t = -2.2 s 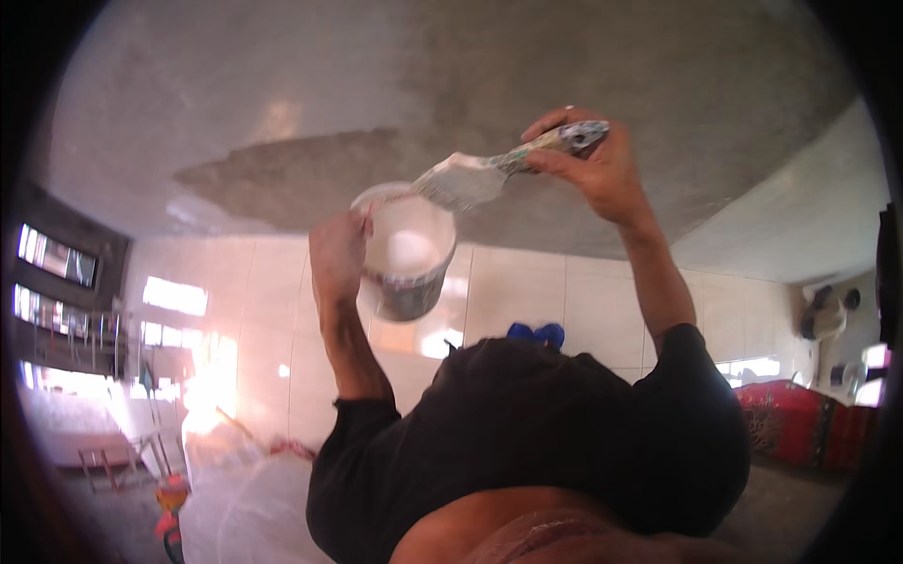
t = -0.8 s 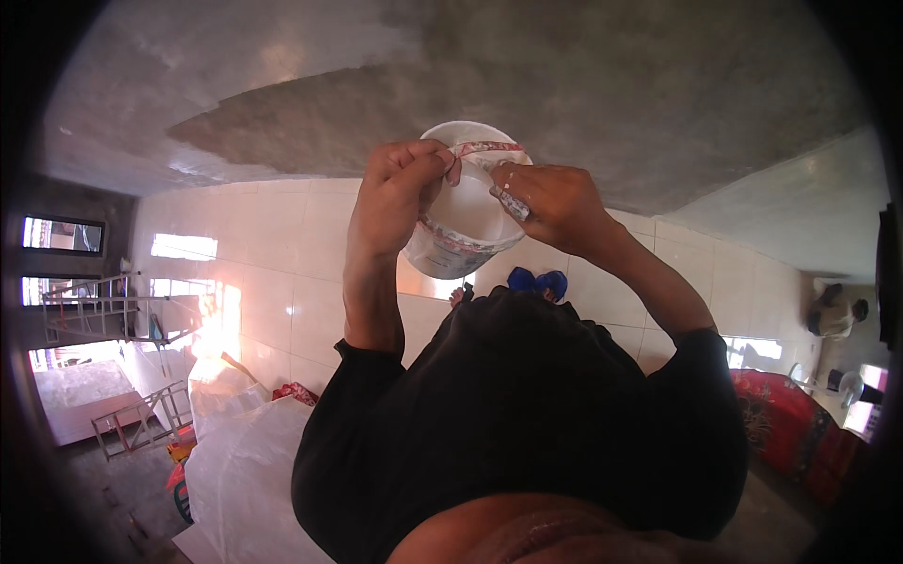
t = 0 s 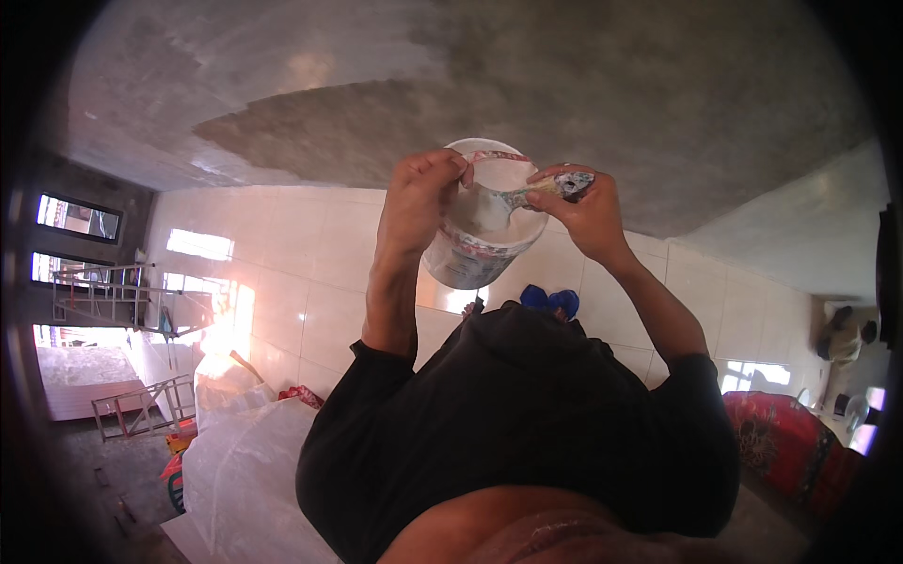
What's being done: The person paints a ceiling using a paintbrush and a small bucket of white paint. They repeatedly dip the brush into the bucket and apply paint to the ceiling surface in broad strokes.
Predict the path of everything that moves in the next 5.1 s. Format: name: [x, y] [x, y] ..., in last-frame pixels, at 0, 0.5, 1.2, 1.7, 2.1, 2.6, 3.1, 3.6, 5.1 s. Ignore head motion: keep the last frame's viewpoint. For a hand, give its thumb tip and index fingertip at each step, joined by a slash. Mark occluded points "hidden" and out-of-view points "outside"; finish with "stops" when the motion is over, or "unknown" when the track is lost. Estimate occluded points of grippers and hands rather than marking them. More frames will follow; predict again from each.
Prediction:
small white paint bucket: [480, 216] [503, 216] [548, 217] [583, 204] [577, 195] [590, 200] [596, 203] [590, 195] [591, 194]
paint-stained paintbrush: [519, 197] [539, 195] [567, 183] [606, 193] [615, 177] [619, 189] [696, 183] hidden hidden
left hand: [458, 159]/[463, 186] [464, 160]/[473, 184] [505, 160]/[516, 184] [553, 142]/[559, 167] [554, 137]/[558, 161] [574, 133]/[577, 154] [558, 133]/[561, 152] [548, 133]/[551, 151] [542, 128]/[546, 148]
right hand: [534, 190]/[531, 178] [550, 216]/[547, 194] [581, 202]/[581, 181] [615, 187]/[612, 181] [617, 191]/[624, 176] [632, 184]/[627, 182] [707, 188]/[706, 180] unknown

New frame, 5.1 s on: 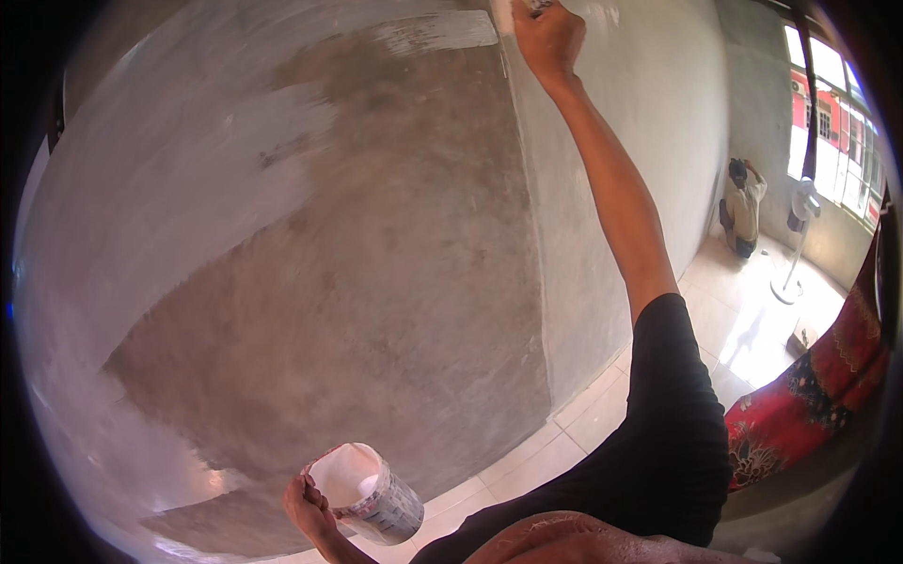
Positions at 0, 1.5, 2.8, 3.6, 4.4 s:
paint-stained paintbrush: [518, 8] [535, 6] [364, 18] [315, 51] [253, 59]
right hand: outside/[520, 1] outside [358, 23]/[369, 22] [318, 49]/[325, 48] [254, 66]/[264, 63]

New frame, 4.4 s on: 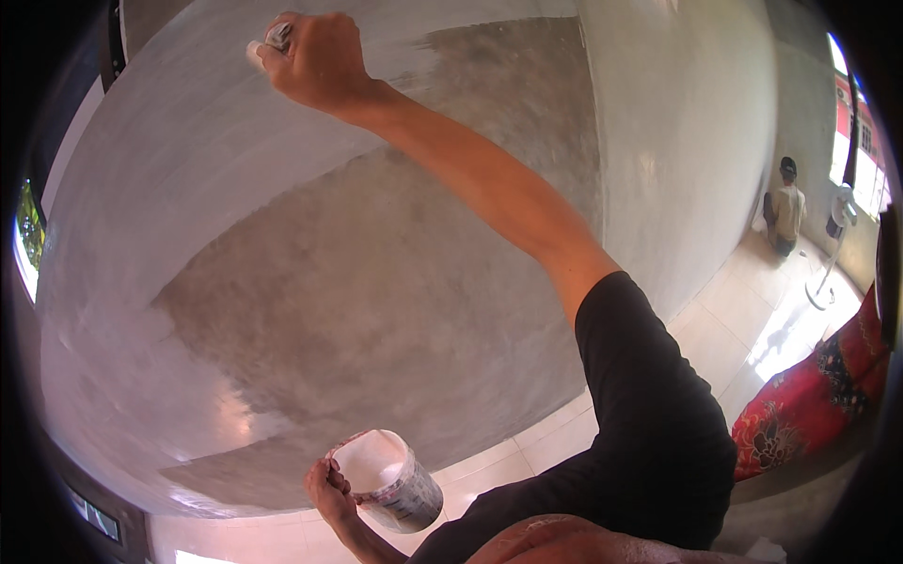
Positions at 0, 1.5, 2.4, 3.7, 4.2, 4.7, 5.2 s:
right hand: [273, 50]/[284, 45] outside outside outside outside outside outside

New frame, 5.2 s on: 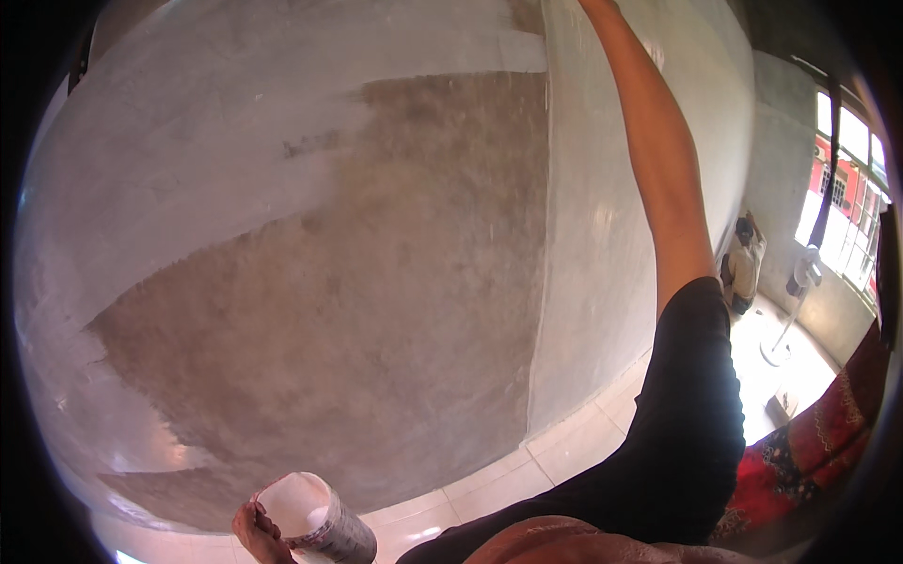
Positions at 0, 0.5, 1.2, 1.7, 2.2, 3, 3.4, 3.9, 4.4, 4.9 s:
paint-stained paintbrush: hidden hidden hidden [514, 1] [531, 12] [516, 12] [494, 20] [555, 15] [528, 14] [467, 28]
right hand: outside outside outside outside outside outside outside outside outside [526, 10]/[529, 6]

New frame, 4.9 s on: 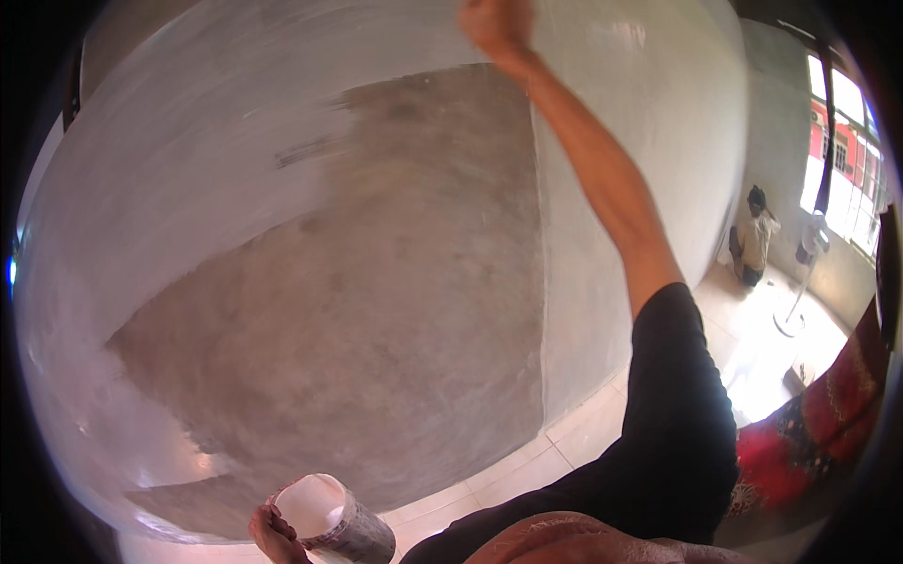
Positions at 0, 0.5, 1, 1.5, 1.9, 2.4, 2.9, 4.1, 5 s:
small white paint bucket: [330, 522] [328, 524] [321, 538] [285, 562] outside outside outside outside outside
paint-stained paintbrush: [437, 20] [366, 54] [535, 75] [286, 521] [267, 557] [294, 562] [287, 556] [296, 563] [295, 553]
left hand: [257, 506]/[268, 516] [251, 510]/[263, 518] [252, 522]/[260, 535] [236, 547]/[244, 557] [226, 552]/[236, 563] [239, 554]/outside [240, 554]/outside stops
right hand: outside [368, 37]/[377, 37] [570, 61]/[573, 63] [292, 522]/[288, 510] [277, 560]/[269, 549] [303, 563]/[293, 557] [298, 561]/[288, 554] [298, 563]/[301, 557] [300, 554]/[300, 546]

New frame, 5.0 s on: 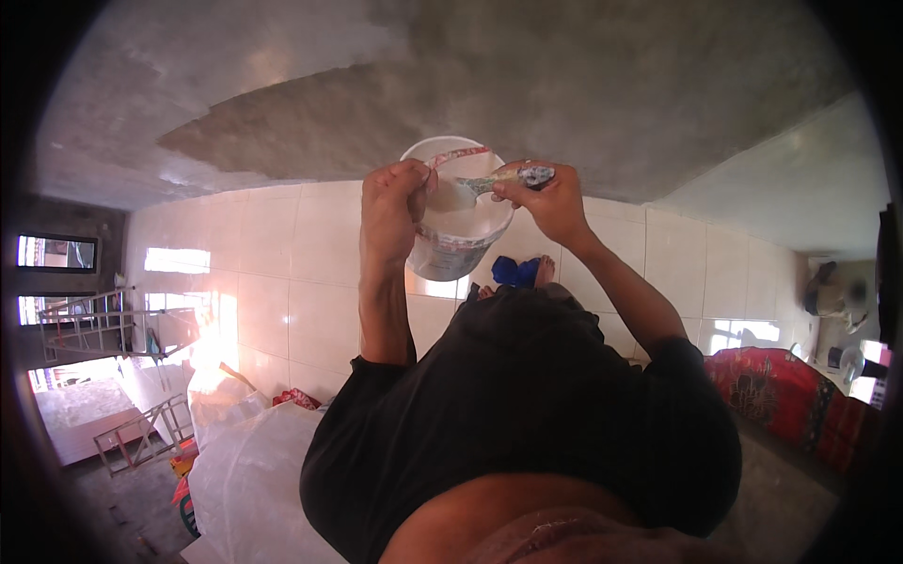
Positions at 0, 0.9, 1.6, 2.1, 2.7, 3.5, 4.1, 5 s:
small white paint bucket: [453, 210] [459, 204] [456, 205] [453, 202] [452, 205] [338, 192] [311, 192] [395, 199]
paint-stained paintbrush: [487, 185] [498, 165] [508, 183] [512, 164] [500, 165] outside hidden outside
left hand: [418, 168]/[429, 192] [419, 157]/[425, 179] [421, 156]/[432, 181] [432, 151]/[445, 173] [416, 151]/[429, 174] [303, 159]/[314, 174] [276, 169]/[283, 182] [343, 168]/[354, 182]
right hand: [499, 189]/[498, 177] [504, 181]/[508, 168] [523, 181]/[522, 174] [526, 169]/[525, 156] [515, 175]/[510, 158] outside unknown

